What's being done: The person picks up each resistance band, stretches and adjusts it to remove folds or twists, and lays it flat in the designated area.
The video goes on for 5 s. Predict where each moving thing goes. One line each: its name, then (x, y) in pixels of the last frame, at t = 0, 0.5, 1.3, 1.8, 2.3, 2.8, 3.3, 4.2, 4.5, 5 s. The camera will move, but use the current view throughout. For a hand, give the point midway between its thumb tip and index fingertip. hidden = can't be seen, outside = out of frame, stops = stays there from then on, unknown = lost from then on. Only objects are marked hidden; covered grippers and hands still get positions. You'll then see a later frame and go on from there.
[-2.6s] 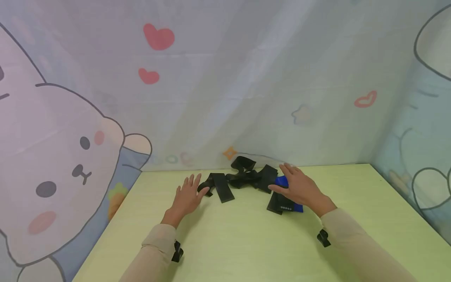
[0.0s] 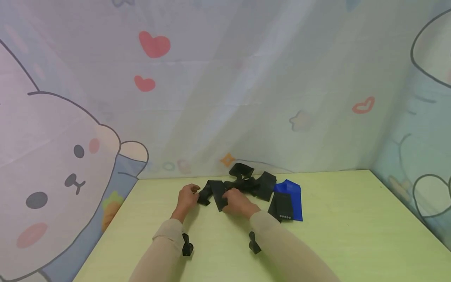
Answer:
black resistance band: (214, 189) (214, 189) (214, 188) (215, 193) (216, 196) (222, 205) (223, 213) (221, 223) (220, 225) (219, 227)
left hand: (200, 188) (201, 187) (204, 188) (204, 182) (205, 191) (212, 210) (220, 230) (219, 241) (218, 245) (216, 247)
right hand: (222, 200) (223, 196) (227, 189) (227, 177) (223, 171) (225, 176) (227, 178) (223, 184) (223, 187) (223, 190)

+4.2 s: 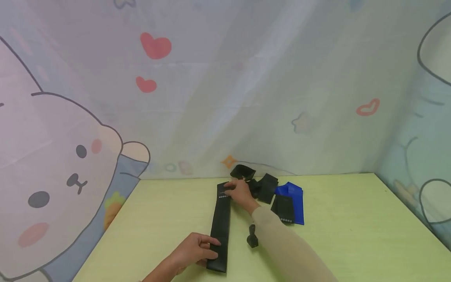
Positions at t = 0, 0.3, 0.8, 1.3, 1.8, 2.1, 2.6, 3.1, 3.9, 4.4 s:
black resistance band: (221, 225) (220, 227) (219, 229) (218, 231) stops
left hand: (219, 244) (217, 247) (215, 249) (213, 254) (214, 258) stops
right hand: (223, 186) (224, 188) (224, 191) (223, 193) (223, 195) (223, 195) (223, 195) (224, 195) stops

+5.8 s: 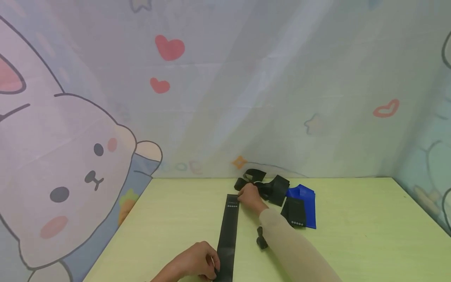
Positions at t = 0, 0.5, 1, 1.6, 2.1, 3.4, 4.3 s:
left hand: (215, 266) (217, 272) (217, 267) (224, 241) (227, 225) (239, 204) (254, 208)
right hand: (237, 194) (237, 194) (235, 191) (238, 184) (246, 180) (275, 179) (287, 187)

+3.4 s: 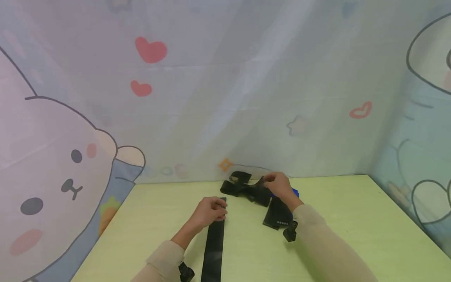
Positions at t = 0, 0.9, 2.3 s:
left hand: (226, 204) (241, 208) (261, 217)
right hand: (261, 179) (272, 186) (266, 196)

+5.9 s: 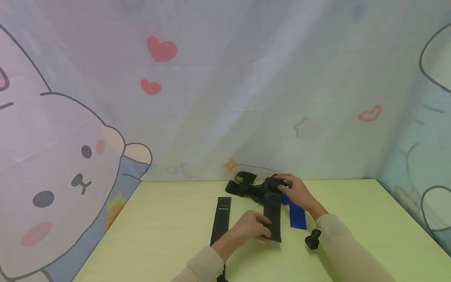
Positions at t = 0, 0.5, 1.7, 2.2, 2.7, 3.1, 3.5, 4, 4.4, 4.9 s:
black resistance band: (272, 206) (264, 209) (252, 221) (247, 228) (242, 231) (242, 232) (241, 233) stops
left hand: (266, 225) (257, 227) (245, 243) (243, 249) (241, 258) (238, 261) stops
right hand: (271, 179) (266, 177) (249, 182) (245, 188) (240, 197) (241, 200) stops

